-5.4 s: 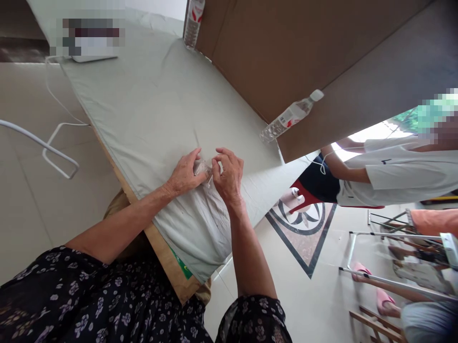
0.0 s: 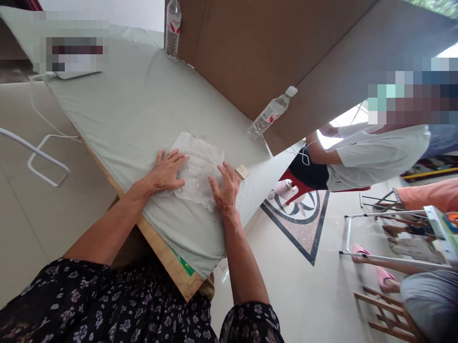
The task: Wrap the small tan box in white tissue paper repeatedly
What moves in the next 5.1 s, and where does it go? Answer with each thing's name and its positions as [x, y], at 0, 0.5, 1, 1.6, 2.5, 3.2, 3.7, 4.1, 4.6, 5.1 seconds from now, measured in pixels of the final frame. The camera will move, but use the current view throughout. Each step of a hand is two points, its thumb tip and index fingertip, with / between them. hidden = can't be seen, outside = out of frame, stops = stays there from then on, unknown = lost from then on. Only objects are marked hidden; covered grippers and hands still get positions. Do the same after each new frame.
small tan box: [242, 172] [240, 172] [196, 168] [195, 169] [195, 169] [195, 169] hidden hidden hidden hidden
white tissue paper: [195, 169] [195, 169] [195, 169] [195, 169] [198, 157] [202, 164] [200, 158] [198, 157] [202, 155] [207, 158]
left hand: [182, 180]/[188, 158] [183, 179]/[187, 157] [183, 181]/[189, 157] [182, 174]/[187, 153] [192, 165]/[187, 160] [192, 166]/[187, 166] [183, 160]/[180, 161] [176, 162]/[164, 152] [182, 163]/[179, 163] [190, 170]/[196, 172]
right hand: [212, 177]/[218, 166] [235, 174]/[246, 162] [193, 173]/[195, 157] [195, 185]/[198, 168] [199, 164]/[200, 165] [214, 165]/[210, 165] [191, 178]/[188, 169] [190, 176]/[187, 169] [191, 175]/[190, 167] [207, 179]/[203, 175]

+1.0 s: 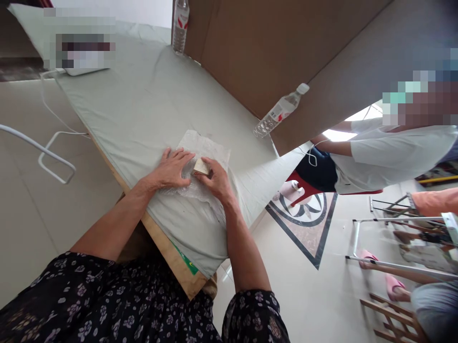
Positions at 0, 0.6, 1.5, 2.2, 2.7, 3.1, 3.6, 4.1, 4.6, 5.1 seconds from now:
small tan box: [202, 167] [201, 168] [201, 168] [201, 168] hidden hidden hidden hidden [209, 174] [209, 175]
white tissue paper: [200, 167] [200, 167] [204, 156] [207, 163] [206, 157] [204, 156] [208, 154] [213, 157] [213, 163] [212, 163]
left hand: [188, 179]/[194, 156] [187, 172]/[193, 152] [198, 164]/[193, 159] [198, 164]/[193, 165] [189, 159]/[185, 160] [181, 160]/[170, 151] [188, 162]/[185, 162] [196, 168]/[202, 171] [199, 170]/[205, 165] [201, 171]/[205, 165]
right hand: [198, 172]/[200, 156] [200, 184]/[204, 167] [205, 163]/[205, 164] [220, 165]/[216, 164] [196, 177]/[193, 168] [195, 175]/[192, 168] [196, 174]/[195, 166] [213, 178]/[209, 174] [217, 171]/[231, 164] [215, 170]/[228, 164]

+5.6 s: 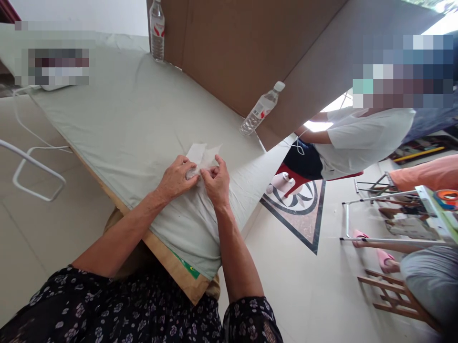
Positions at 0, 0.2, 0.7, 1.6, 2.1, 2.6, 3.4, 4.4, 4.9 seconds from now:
white tissue paper: [202, 162] [197, 159] [197, 158] [200, 160] [202, 159] [205, 161] [204, 160] [200, 161] [197, 176]
left hand: [195, 175]/[196, 168] [195, 174]/[196, 169] [195, 174]/[194, 161] [193, 178]/[197, 167] [193, 179]/[200, 165] [194, 179]/[201, 161] [195, 180]/[207, 169] [194, 178]/[193, 168] [200, 179]/[200, 170]
right hand: [202, 169]/[212, 154] [196, 169]/[205, 153] [199, 178]/[193, 157] [201, 159]/[204, 161] [201, 156]/[203, 160] [209, 160]/[208, 168] [205, 160]/[207, 163] [202, 163]/[201, 164] [268, 183]/[272, 175]

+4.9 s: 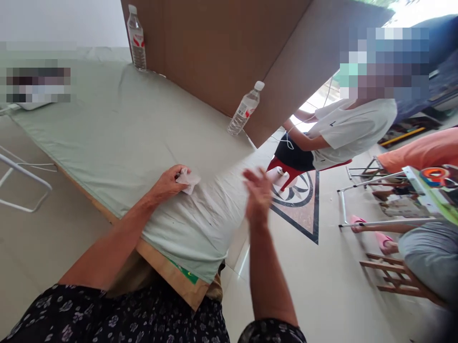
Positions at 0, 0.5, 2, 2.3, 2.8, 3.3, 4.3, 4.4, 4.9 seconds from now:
left hand: [190, 183]/[189, 173] [188, 182]/[188, 173] [191, 182]/[190, 166] [189, 177]/[190, 173] [186, 172]/[182, 176] [189, 179]/[190, 173] [184, 177]/[180, 160] stops
right hand: [256, 179]/[260, 171] [368, 198]/[363, 197] [187, 192]/[192, 172] [183, 194]/[186, 177] [180, 191]/[184, 179] [183, 185]/[189, 175] [186, 179]/[192, 166] stops

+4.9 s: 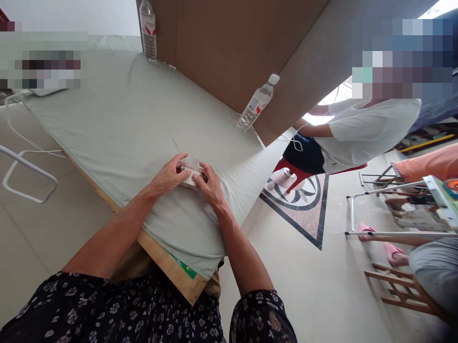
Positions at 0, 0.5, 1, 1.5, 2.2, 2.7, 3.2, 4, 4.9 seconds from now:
right hand: [192, 175]/[196, 163] [192, 176]/[195, 164] [199, 167]/[198, 162] [200, 170]/[200, 162] [193, 160]/[193, 156] [192, 160]/[194, 156] [195, 168]/[192, 170] [192, 181]/[186, 182] [191, 182]/[186, 185]

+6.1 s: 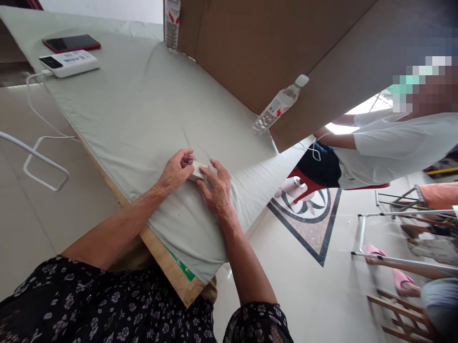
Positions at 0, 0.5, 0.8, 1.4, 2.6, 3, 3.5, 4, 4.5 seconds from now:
white tissue paper: [198, 170] [198, 171] [198, 172] [197, 170] [200, 167] [201, 167] [201, 160] [206, 163] [206, 164]
left hand: [192, 167]/[194, 152] [192, 167]/[195, 154] [192, 168]/[194, 155] [189, 166]/[191, 153] [199, 175]/[195, 153] [199, 177]/[197, 152] [199, 175]/[197, 145] [198, 168]/[198, 160] [197, 171]/[199, 156]
right hand: [198, 180]/[199, 167] [201, 180]/[197, 172] [202, 180]/[200, 171] [202, 171]/[199, 169] [210, 161]/[207, 159] [208, 163]/[208, 157] [210, 140]/[207, 145] [226, 136]/[225, 141] [213, 160]/[212, 162]

